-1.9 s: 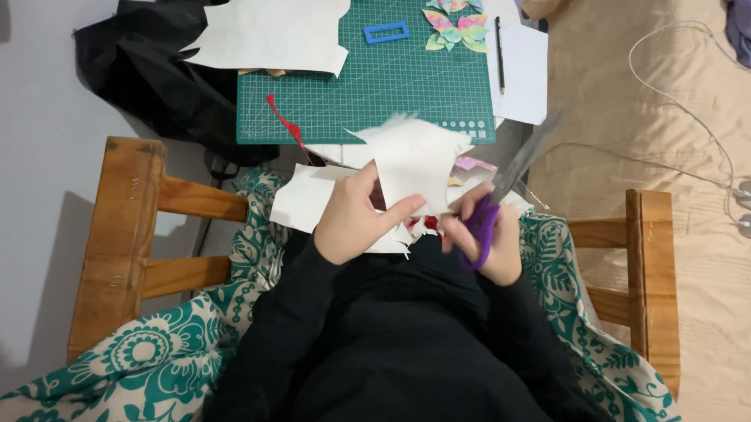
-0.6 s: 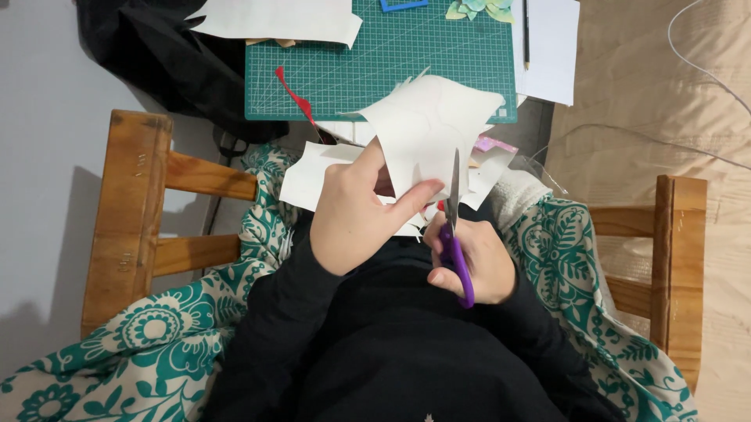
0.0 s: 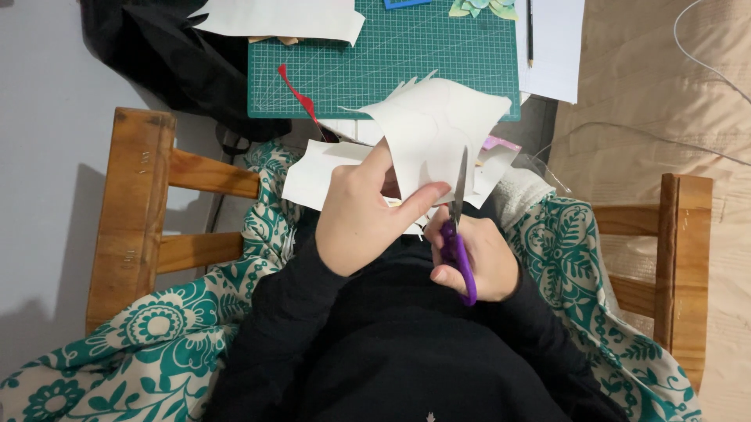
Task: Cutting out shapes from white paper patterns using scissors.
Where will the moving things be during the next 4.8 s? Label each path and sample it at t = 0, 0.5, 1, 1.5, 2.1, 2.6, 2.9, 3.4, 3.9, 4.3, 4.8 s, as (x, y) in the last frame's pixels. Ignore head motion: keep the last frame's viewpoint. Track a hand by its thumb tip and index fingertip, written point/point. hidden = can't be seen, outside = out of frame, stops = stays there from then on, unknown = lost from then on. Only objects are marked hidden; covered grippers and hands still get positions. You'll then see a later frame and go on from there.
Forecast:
white paper pattern with traced shape: (432, 132) (433, 133) (432, 133) (426, 129) (410, 137) (409, 136) (413, 135) (412, 135) (405, 125) (411, 129) (413, 129)
left hand: (441, 191)/(414, 154) (443, 189)/(417, 143) (443, 188)/(418, 141) (447, 181)/(409, 159) (445, 187)/(416, 182) (440, 185)/(408, 152) (437, 183)/(405, 151) (437, 186)/(405, 152) (442, 179)/(407, 149) (442, 178)/(404, 145) (440, 179)/(398, 147)
right hand: (432, 275)/(441, 251) (431, 270)/(447, 255) (429, 267)/(448, 257) (436, 264)/(441, 254) (435, 258)/(425, 245) (434, 258)/(437, 254) (432, 260)/(435, 252) (436, 256)/(442, 252) (438, 259)/(441, 253) (436, 259)/(444, 255) (434, 267)/(450, 261)

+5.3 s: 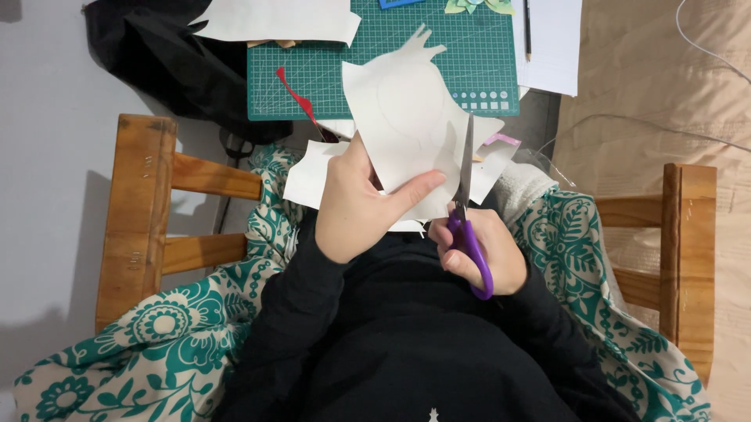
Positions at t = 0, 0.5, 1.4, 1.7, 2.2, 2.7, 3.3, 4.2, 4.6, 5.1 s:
white paper pattern with traced shape: (411, 124) (411, 130) (417, 138) (418, 139) (426, 144) (425, 144) (432, 147) (441, 153) (442, 153) (440, 144)
left hand: (438, 173)/(399, 142) (429, 176)/(397, 140) (434, 180)/(407, 139) (435, 180)/(414, 129) (438, 176)/(424, 121) (433, 177)/(418, 127) (437, 180)/(426, 132) (440, 187)/(440, 133) (441, 185)/(443, 124) (431, 164)/(429, 98)
right hand: (443, 256)/(451, 247) (438, 262)/(458, 256) (441, 258)/(455, 250) (440, 259)/(459, 253) (446, 261)/(454, 246) (443, 261)/(467, 250) (450, 261)/(464, 243) (454, 260)/(473, 242) (451, 258)/(475, 243) (440, 247)/(463, 245)

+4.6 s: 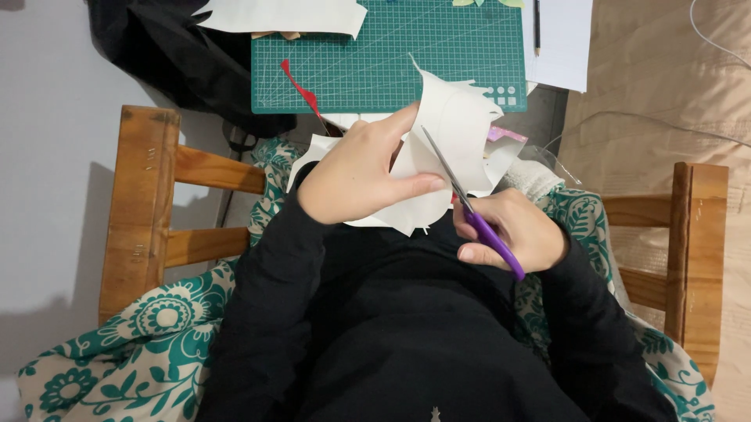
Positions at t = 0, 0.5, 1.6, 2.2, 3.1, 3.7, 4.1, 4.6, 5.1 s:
purple-handled scissors: (466, 205) (466, 203) (465, 187) (468, 184) (471, 180) stops
white paper pattern with traced shape: (447, 148) (446, 138) (440, 131) (445, 132) (416, 111) (400, 126) (400, 121) (404, 119) (409, 116)
left hand: (446, 180)/(448, 118) (436, 159)/(434, 91) (443, 171)/(417, 98) (447, 175)/(423, 109) (439, 162)/(406, 142) (458, 157)/(405, 97) (460, 157)/(410, 95) (448, 157)/(425, 99) (452, 161)/(424, 127)
right hand: (455, 254)/(479, 240) (444, 243)/(466, 241) (431, 241)/(443, 246) (430, 243)/(448, 241) (427, 238)/(438, 238) (421, 238)/(431, 229) (426, 238)/(433, 242) (461, 206)/(451, 197) (466, 210)/(454, 207)

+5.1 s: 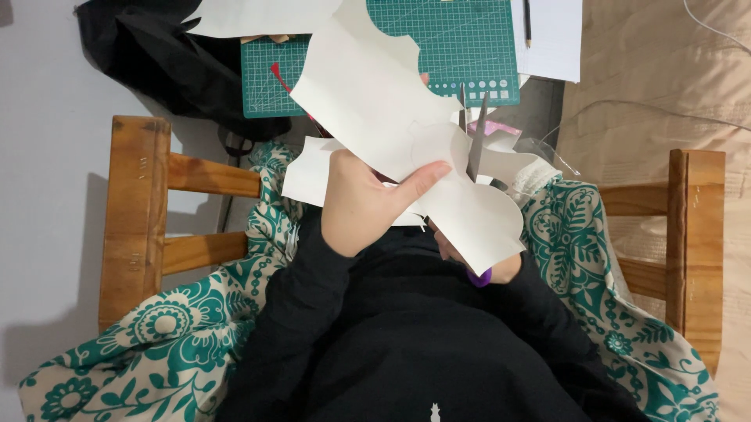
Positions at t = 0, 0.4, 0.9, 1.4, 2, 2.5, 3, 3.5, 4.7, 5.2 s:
purple-handled scissors: (472, 178) (469, 181) (470, 184) (466, 191) (466, 194) (463, 197) (465, 197) (463, 200) stops
white paper pattern with traced shape: (399, 123) (409, 111) (416, 114) (416, 115) (421, 118) (421, 116) (427, 120) (427, 117) (442, 131) (442, 134)
left hand: (443, 166)/(414, 133) (431, 153)/(391, 126) (433, 161)/(391, 140) (432, 157)/(392, 130) (441, 164)/(407, 109) (439, 159)/(409, 98) (442, 164)/(418, 100) (441, 160)/(421, 101) (448, 170)/(434, 95) (447, 174)/(426, 96)
right hand: (464, 213)/(452, 210) (482, 246)/(472, 242) (456, 236)/(455, 228) (443, 260)/(458, 241) (442, 236)/(450, 232) (436, 235)/(455, 243) (442, 234)/(459, 238) (441, 239)/(460, 244) (447, 242)/(460, 237) (454, 242)/(477, 243)

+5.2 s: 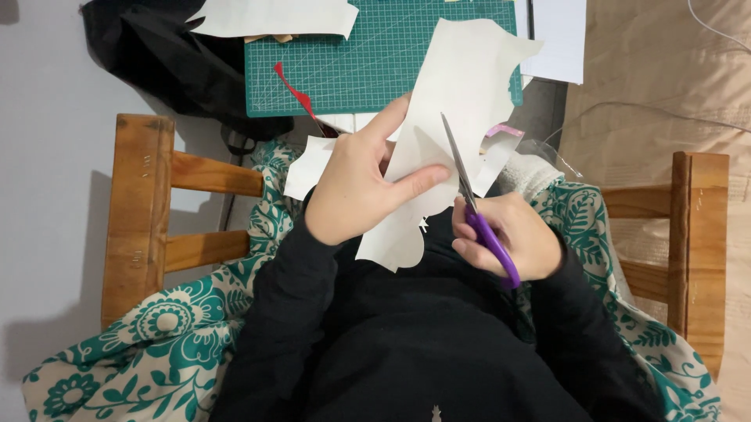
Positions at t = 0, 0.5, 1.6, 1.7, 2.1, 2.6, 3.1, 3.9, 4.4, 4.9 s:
white paper pattern with traced shape: (444, 134) (453, 141) (451, 143) (451, 143) (451, 153) (446, 148) (451, 142) (459, 149) (451, 150) (446, 151)
left hand: (448, 173)/(428, 96) (444, 171)/(436, 86) (440, 154)/(432, 155) (443, 151)/(420, 172) (459, 152)/(421, 186) (452, 153)/(421, 184) (460, 164)/(439, 181) (432, 146)/(391, 162) (426, 152)/(396, 163) (427, 144)/(427, 148)
right hand: (455, 242)/(478, 243) (455, 242)/(468, 234) (455, 237)/(476, 239) (447, 239)/(467, 238) (440, 237)/(430, 225) (435, 231)/(439, 230) (438, 228)/(446, 239) (459, 238)/(474, 228) (456, 244)/(478, 231) (455, 240)/(478, 240)

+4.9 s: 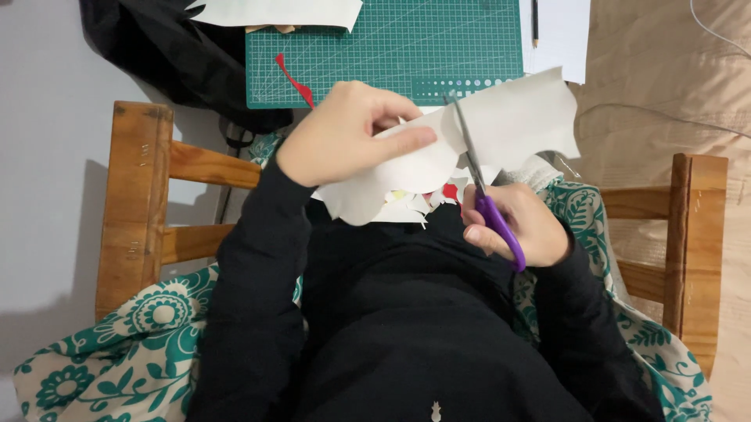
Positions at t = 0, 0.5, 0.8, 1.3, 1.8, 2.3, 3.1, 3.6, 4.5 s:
purple-handled scissors: (481, 190) (467, 173) (455, 178) (449, 212) (460, 198) stops
white paper pattern with traced shape: (452, 141) (461, 116) (453, 106) (444, 71) (461, 86) (469, 88) (468, 94) (472, 99) (453, 97)
left hand: (433, 133)/(431, 137) (464, 173)/(445, 156) (446, 127)/(444, 136) (418, 94)/(405, 116) (439, 133)/(433, 147) (447, 141)/(429, 159) (447, 145)/(438, 158) (452, 149)/(445, 161) (451, 136)/(446, 157)
right hand: (456, 233)/(479, 233) (430, 210)/(442, 220) (421, 207)/(427, 214) (453, 259)/(436, 257) (455, 247)/(448, 240) (451, 248)/(447, 230) (447, 243)/(452, 233) (444, 241)/(452, 232) (448, 245)/(440, 231)

